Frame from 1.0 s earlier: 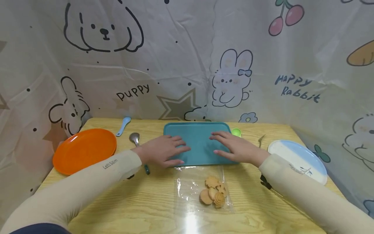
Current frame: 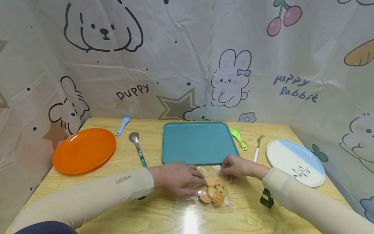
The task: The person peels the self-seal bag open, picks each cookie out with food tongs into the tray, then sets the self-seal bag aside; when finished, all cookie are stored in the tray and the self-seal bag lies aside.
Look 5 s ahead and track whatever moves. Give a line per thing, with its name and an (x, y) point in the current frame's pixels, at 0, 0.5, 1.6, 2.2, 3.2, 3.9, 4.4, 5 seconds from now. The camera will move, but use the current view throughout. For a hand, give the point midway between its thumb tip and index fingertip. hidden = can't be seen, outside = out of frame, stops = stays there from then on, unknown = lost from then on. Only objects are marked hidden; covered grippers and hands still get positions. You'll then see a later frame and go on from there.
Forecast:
left hand: (203, 186) (204, 168) stops
right hand: (221, 172) (219, 176) (214, 168) (218, 167) (220, 175) (224, 183) (228, 188) (227, 194)

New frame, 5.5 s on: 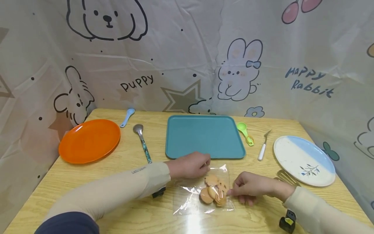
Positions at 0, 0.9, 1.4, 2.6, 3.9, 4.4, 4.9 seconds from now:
left hand: (207, 167) (195, 167) (195, 167) (195, 165) (195, 175) (191, 174) (191, 173)
right hand: (233, 194) (239, 197) (237, 202) (225, 177) (227, 174) stops

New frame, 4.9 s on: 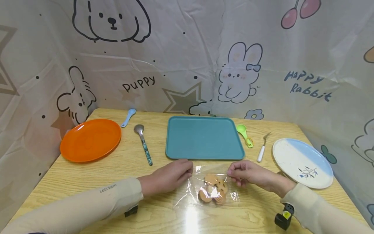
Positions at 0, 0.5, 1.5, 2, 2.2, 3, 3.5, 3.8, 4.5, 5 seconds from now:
metal food tongs: (283, 175) (283, 175) (305, 200) (299, 195) (284, 188) (260, 187) (250, 181) (245, 180) (278, 175) (236, 137)
flower-shaped cookie: (211, 179) (211, 179) (211, 179) (211, 179) (211, 179) (211, 179) (211, 179) (208, 180) (237, 170) (209, 129)
right hand: (228, 174) (238, 173) (300, 201) (293, 197) (283, 188) (263, 187) (252, 183) (248, 182) (280, 178) (238, 142)

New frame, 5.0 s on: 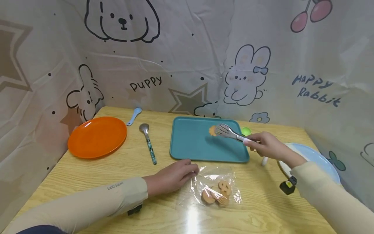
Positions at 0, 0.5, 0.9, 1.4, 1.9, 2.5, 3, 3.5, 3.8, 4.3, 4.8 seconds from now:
metal food tongs: (243, 138) (215, 126) (211, 129) (212, 131) (238, 137) (284, 175) (272, 185) (264, 190) (262, 190) (260, 189) (259, 189)
flower-shaped cookie: (214, 131) (193, 120) (190, 125) stops
right hand: (244, 145) (218, 130) (214, 131) (211, 133) (237, 140) (282, 175) (272, 186) (262, 190) stops

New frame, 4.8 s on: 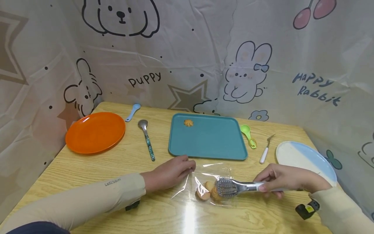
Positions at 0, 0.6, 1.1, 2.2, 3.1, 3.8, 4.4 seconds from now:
metal food tongs: (257, 187) (280, 166) (246, 139) (228, 135) (257, 143) (272, 180) (263, 180)
swirl cookie: (217, 193) (240, 160) (216, 132) (203, 125) stops
right hand: (258, 188) (280, 169) (246, 143) (226, 136) (255, 146) (274, 183) (265, 183)

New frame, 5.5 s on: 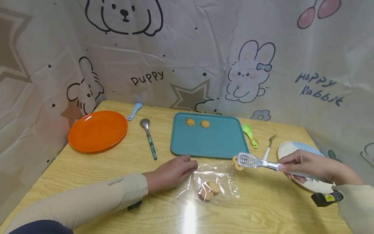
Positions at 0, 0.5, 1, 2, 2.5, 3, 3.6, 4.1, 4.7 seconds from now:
metal food tongs: (278, 167) (257, 137) (240, 127) (257, 141) (276, 179) (260, 184) (252, 186) (245, 183) (243, 181)
smiley-face cookie: (238, 162) (230, 129) (222, 120) (220, 123) stops
pale oval cookie: (214, 187) (214, 187) (214, 187) (214, 187) (214, 187) (214, 187) (210, 187) (205, 185) (201, 180)
right hand: (277, 170) (254, 141) (242, 131) (255, 145) (275, 180) (263, 187) (256, 187) (249, 186) (246, 183)

